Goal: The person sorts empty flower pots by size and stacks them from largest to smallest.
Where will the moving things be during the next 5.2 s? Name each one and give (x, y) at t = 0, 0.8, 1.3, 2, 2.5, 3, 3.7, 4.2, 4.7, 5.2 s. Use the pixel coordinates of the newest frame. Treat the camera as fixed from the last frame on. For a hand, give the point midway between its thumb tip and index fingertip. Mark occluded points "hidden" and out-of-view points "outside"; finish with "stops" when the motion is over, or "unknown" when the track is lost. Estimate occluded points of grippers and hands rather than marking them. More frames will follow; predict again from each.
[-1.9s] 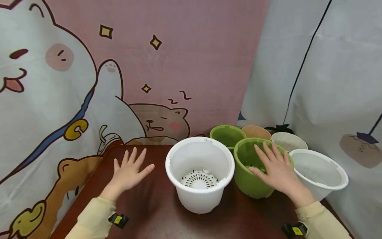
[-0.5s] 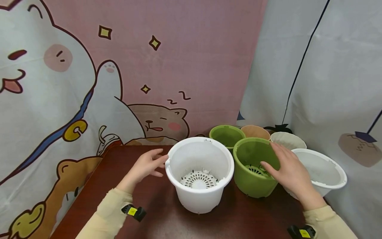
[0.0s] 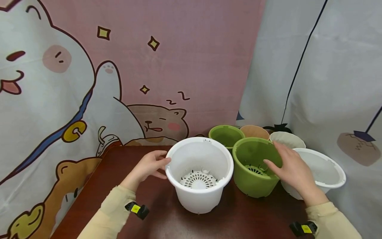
larger green plastic flower pot: (257, 167) (257, 167) (257, 167) (257, 167) (259, 167) (258, 167) (259, 167) (266, 151) (270, 138) (263, 124)
right hand: (274, 151) (283, 148) (290, 152) (292, 154) (291, 156) (291, 161) (291, 159) (303, 144) (311, 133) (302, 120)

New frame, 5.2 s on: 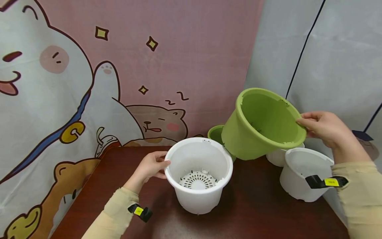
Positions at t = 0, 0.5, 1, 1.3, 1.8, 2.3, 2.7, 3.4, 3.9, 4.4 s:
larger green plastic flower pot: (263, 124) (243, 120) (225, 124) (217, 131) (212, 137) (206, 147) (203, 156) (201, 161) (198, 164) (199, 164)
right hand: (301, 120) (281, 112) (260, 113) (249, 118) (243, 123) (235, 131) (230, 138) (227, 144) (224, 146) (224, 146)

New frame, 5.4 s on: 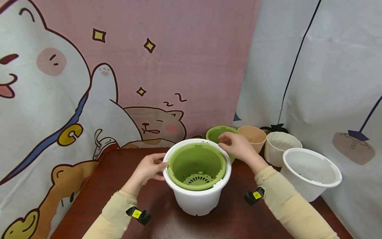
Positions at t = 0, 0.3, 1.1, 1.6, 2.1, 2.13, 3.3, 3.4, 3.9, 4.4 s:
right hand: (224, 142) (229, 143) (240, 148) (241, 148) (235, 146) (235, 146) (231, 149) (231, 149) (230, 151) (232, 152)

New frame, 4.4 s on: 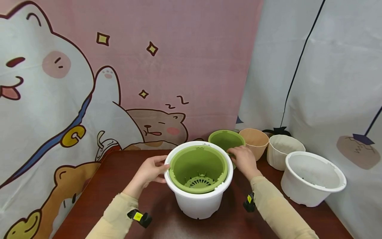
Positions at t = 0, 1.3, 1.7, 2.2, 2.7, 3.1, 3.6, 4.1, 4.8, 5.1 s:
smaller green flower pot with label: (227, 145) (236, 155) (241, 151) (244, 144) (248, 133) (247, 126) (238, 123) (223, 128) (209, 138) (204, 144)
right hand: (234, 155) (247, 156) (254, 152) (259, 147) (264, 139) (264, 132) (255, 131) (243, 135) (230, 144) (225, 149)

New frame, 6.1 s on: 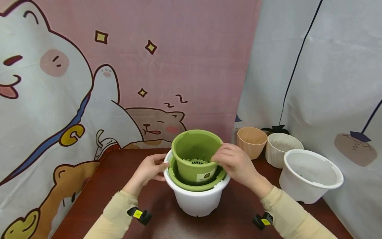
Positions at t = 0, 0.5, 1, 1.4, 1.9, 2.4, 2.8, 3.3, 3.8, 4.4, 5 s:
smaller green flower pot with label: (197, 157) (197, 161) (196, 164) stops
right hand: (219, 162) (217, 167) (216, 170) (216, 171) (215, 173) (215, 173) (219, 166) (231, 162) (245, 164) (269, 163) (293, 162)

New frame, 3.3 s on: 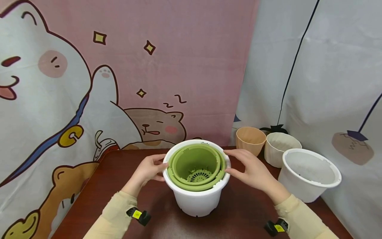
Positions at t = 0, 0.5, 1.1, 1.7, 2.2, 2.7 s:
right hand: (230, 162) (244, 163) (267, 162) (291, 161) (312, 162) (327, 166)

